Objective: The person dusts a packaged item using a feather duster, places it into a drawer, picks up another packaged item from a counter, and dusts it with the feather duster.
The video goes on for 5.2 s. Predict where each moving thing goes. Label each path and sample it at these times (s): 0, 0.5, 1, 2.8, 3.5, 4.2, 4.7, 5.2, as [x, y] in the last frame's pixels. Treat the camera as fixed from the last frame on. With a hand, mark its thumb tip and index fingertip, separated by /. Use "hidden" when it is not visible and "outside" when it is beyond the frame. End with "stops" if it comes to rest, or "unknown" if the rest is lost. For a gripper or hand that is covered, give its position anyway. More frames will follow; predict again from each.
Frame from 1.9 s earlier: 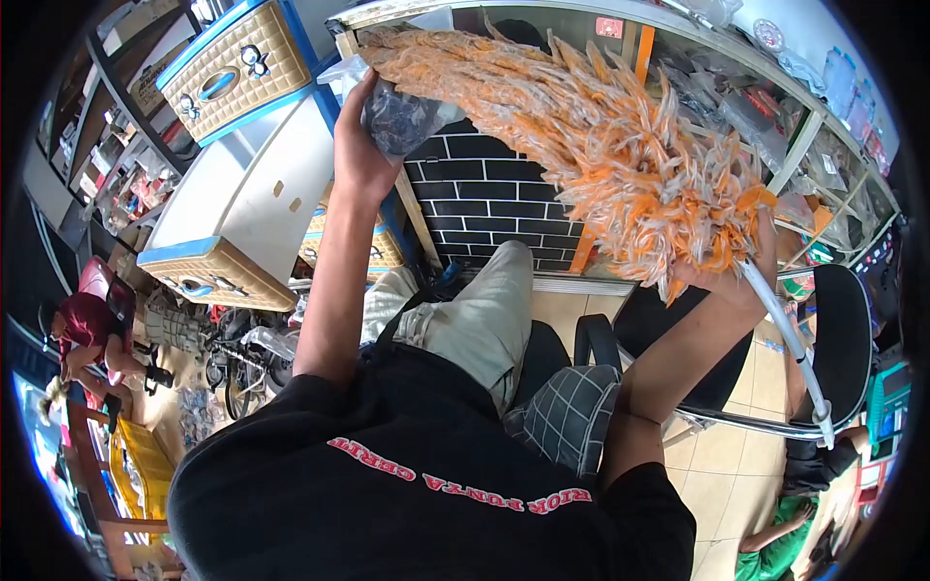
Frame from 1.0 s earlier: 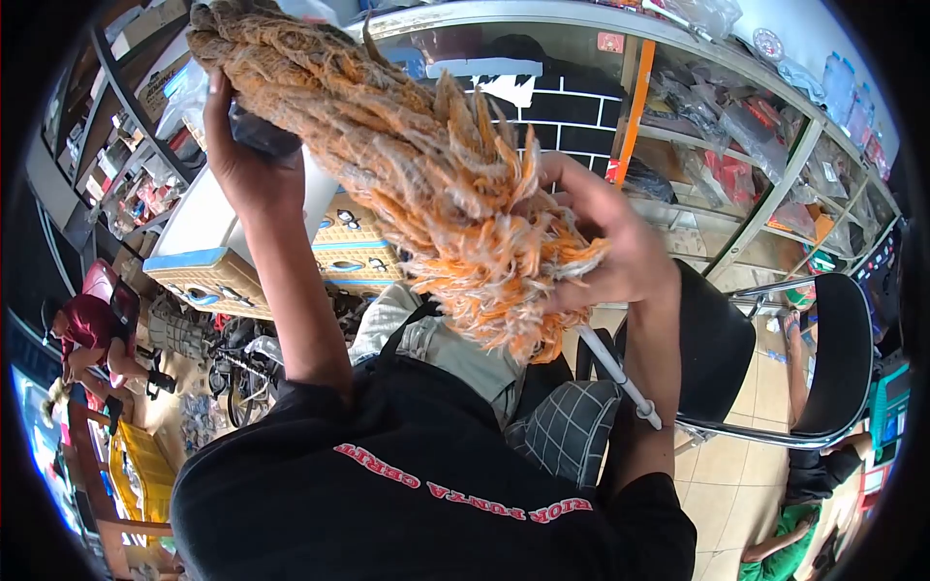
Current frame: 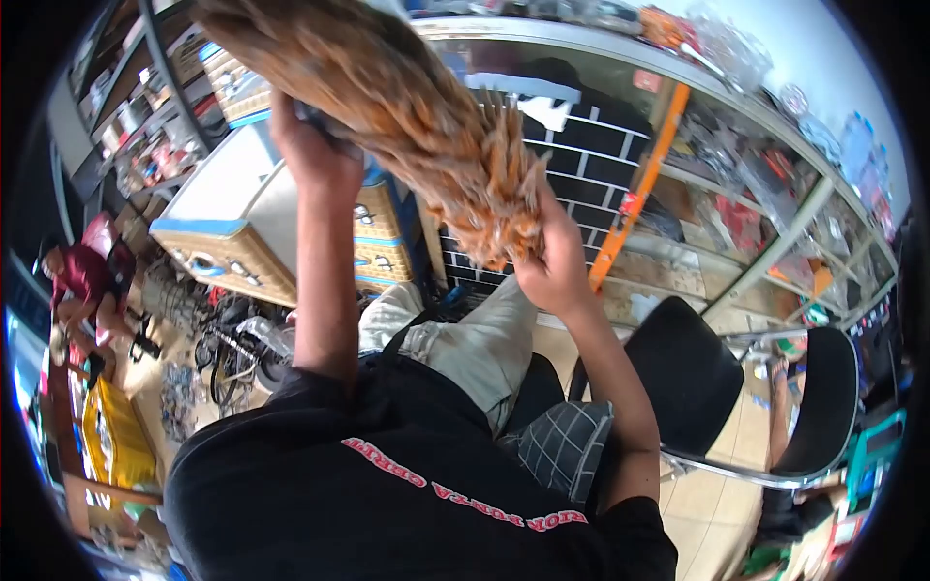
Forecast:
orange feather duster: [414, 131] [409, 217] [463, 175] [497, 183] [518, 166] [489, 194] [500, 162] [496, 171]
clear plastic bag of dark parts: [320, 109] [339, 74] [422, 66] [470, 87] [465, 104] [464, 95] [459, 105] [464, 95]
left hand: [280, 78]/[316, 47] [276, 76]/[317, 58] [351, 78]/[394, 47] [391, 71]/[432, 58] [405, 70]/[454, 60] [379, 93]/[422, 75] [404, 78]/[441, 64] [399, 79]/[435, 61]
right hand: [510, 231]/[528, 165] [483, 283]/[473, 261] [494, 287]/[502, 248] [535, 257]/[546, 230] [560, 244]/[566, 228] [549, 250]/[556, 227] [549, 249]/[554, 233] [537, 254]/[544, 234]

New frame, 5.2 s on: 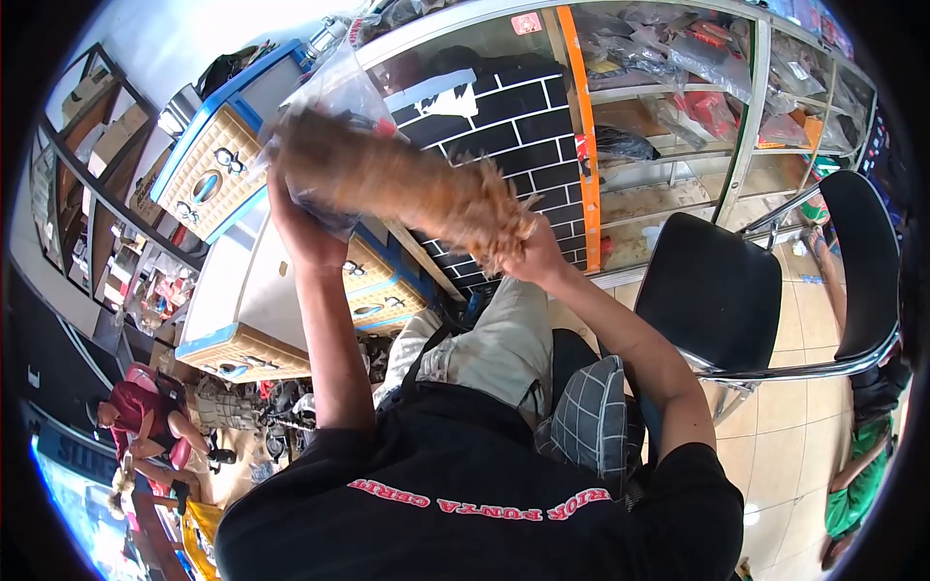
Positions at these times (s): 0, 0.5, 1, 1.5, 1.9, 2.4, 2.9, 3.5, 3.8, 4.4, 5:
orange feather duster: [414, 186] [439, 180] [415, 240] [426, 185] [428, 211] [431, 179] [436, 175] [437, 175] [452, 152] [457, 154] [429, 166]
clear plastic bag of dark parts: [334, 145] [332, 153] [333, 160] [340, 156] [341, 148] [343, 162] [307, 170] [315, 165] [330, 163] [349, 171] [345, 187]
left hand: [273, 167]/[299, 132] [259, 174]/[323, 133] [261, 171]/[326, 134] [269, 167]/[319, 128] [268, 164]/[328, 127] [272, 173]/[321, 135] [249, 186]/[301, 137] [257, 180]/[303, 135] [260, 173]/[312, 133] [279, 166]/[329, 134] [279, 171]/[325, 132]
right hand: [489, 241]/[486, 220] [498, 234]/[494, 211] [491, 237]/[490, 218] [492, 235]/[494, 211] [501, 229]/[503, 207] [499, 229]/[497, 209] [496, 238]/[492, 218] [499, 230]/[495, 215] [506, 223]/[504, 205] [509, 221]/[505, 206] [501, 226]/[496, 207]

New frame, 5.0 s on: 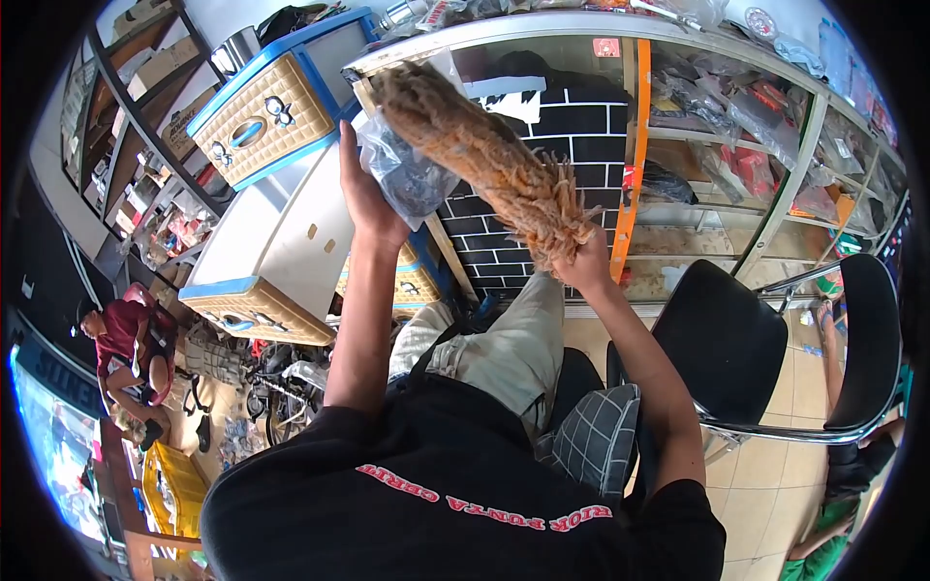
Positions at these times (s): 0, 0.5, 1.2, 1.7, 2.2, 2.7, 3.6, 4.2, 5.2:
orange feather duster: [491, 163] [466, 185] [493, 167] [485, 174] [470, 183] [469, 187] [508, 169] [480, 186] [475, 195]
clear plastic bag of dark parts: [410, 163] [411, 160] [435, 206] [408, 174] [397, 190] [393, 195] [455, 189] [389, 176] [403, 189]
left hand: [346, 129]/[401, 102] [351, 156]/[393, 122] [409, 149]/[441, 144] [365, 149]/[396, 129] [381, 135]/[418, 118] [381, 126]/[412, 104] [422, 151]/[464, 149] [356, 145]/[394, 128] [391, 160]/[423, 149]
right hand: [549, 237]/[547, 218] [535, 251]/[529, 232] [550, 232]/[551, 220] [551, 236]/[544, 223] [534, 246]/[530, 231] [533, 251]/[529, 237] [545, 237]/[548, 228] [547, 241]/[548, 228] [545, 245]/[547, 234]

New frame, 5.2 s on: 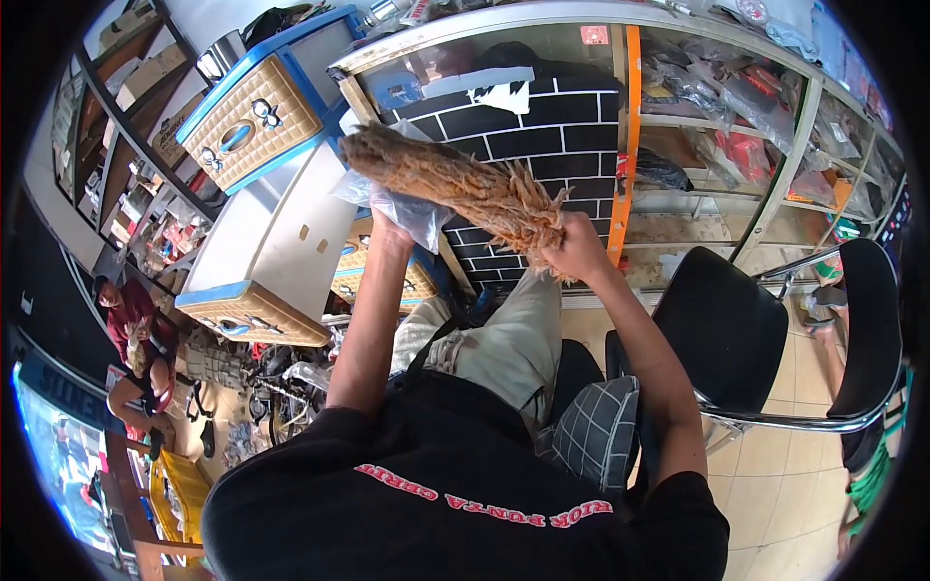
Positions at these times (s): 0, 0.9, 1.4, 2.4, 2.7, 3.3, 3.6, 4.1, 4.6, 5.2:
clear plastic bag of dark parts: [392, 186] [364, 174] [367, 169] [366, 166] [367, 175] [386, 183] [375, 183] [375, 181] stops
left hand: [379, 157]/[411, 144] [337, 160]/[362, 140] [335, 154]/[364, 131] [322, 159]/[351, 138] [325, 160]/[351, 147] [360, 153]/[395, 136] [346, 159]/[380, 142] [347, 165]/[381, 146] [343, 163]/[375, 140] [339, 158]/[372, 133]

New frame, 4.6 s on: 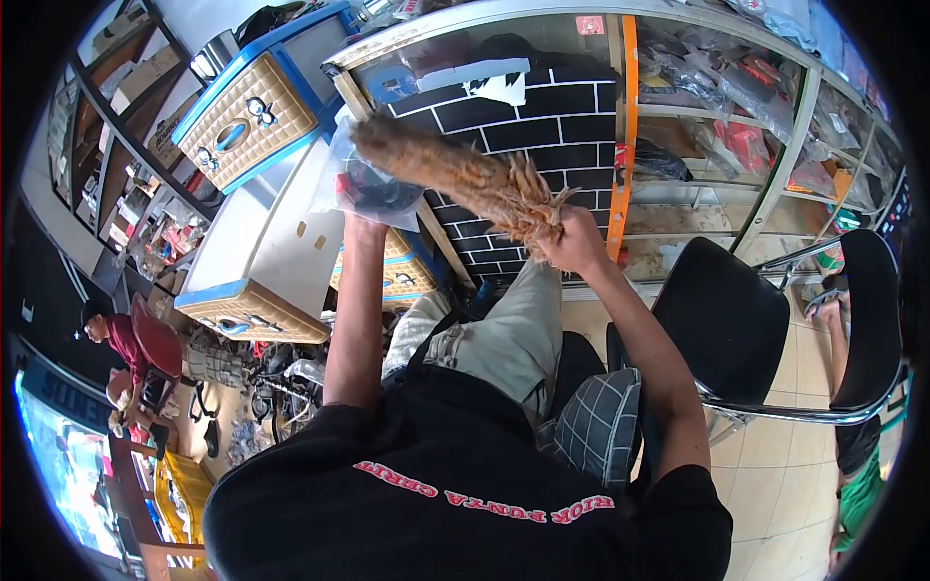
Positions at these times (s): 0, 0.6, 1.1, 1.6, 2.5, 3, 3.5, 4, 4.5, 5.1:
orange feather duster: [468, 177] [476, 176] [463, 187] [481, 168] [477, 171] [456, 197] [452, 199] [468, 180] [468, 179] [463, 201]
clear plastic bag of dark parts: [371, 177] [367, 171] [378, 176] [388, 175] [374, 174] [355, 178] [365, 177] [381, 182] [384, 180] [391, 171]
left hand: [338, 158]/[370, 134] [334, 153]/[367, 128] [348, 155]/[378, 129] [360, 149]/[381, 123] [361, 148]/[382, 122] [314, 178]/[353, 137] [339, 168]/[364, 143] [346, 169]/[381, 140] [351, 158]/[387, 132] [349, 168]/[380, 148]

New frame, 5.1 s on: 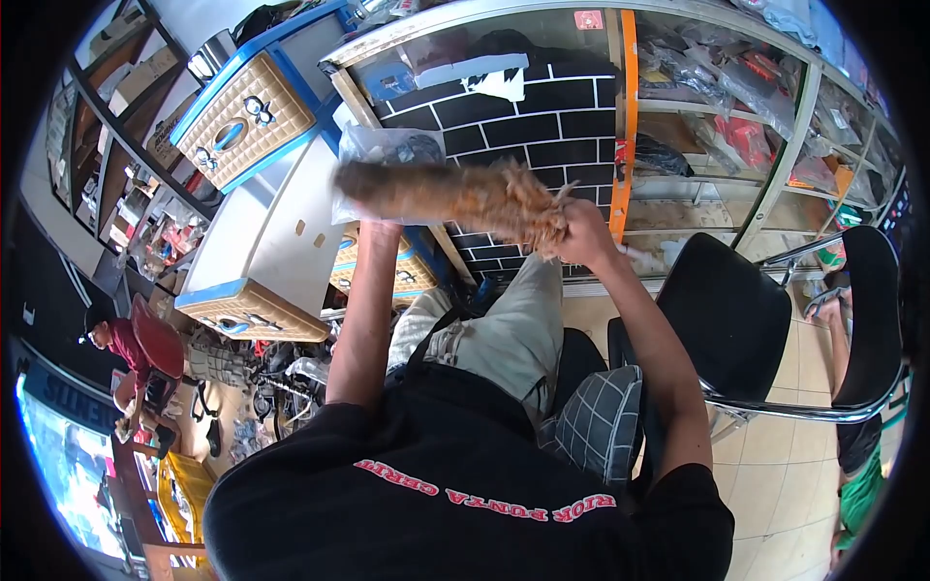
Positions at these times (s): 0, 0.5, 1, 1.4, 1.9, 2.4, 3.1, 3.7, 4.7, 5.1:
orange feather duster: [462, 198] [471, 178] [461, 213] [468, 178] [460, 207] [451, 177] [588, 131] [472, 162] [489, 173] [489, 185]
clear plastic bag of dark parts: [389, 168] [379, 178] [381, 167] [385, 177] [396, 165] [424, 206] [507, 217] [449, 173] [389, 146] [402, 147]
left hand: [347, 166]/[378, 145] [343, 163]/[374, 138] [354, 161]/[377, 139] [358, 157]/[386, 136] [369, 148]/[397, 132] [411, 159]/[451, 151] [505, 190]/[535, 202] [435, 163]/[459, 158] [368, 140]/[407, 129] [375, 144]/[406, 135]
right hand: [541, 234]/[539, 216] [544, 223]/[547, 212] [537, 233]/[540, 220] [542, 228]/[546, 213] [539, 232]/[543, 217] [517, 241]/[522, 207] [563, 205]/[561, 184] [533, 224]/[532, 203] [547, 219]/[551, 208] [550, 219]/[556, 211]

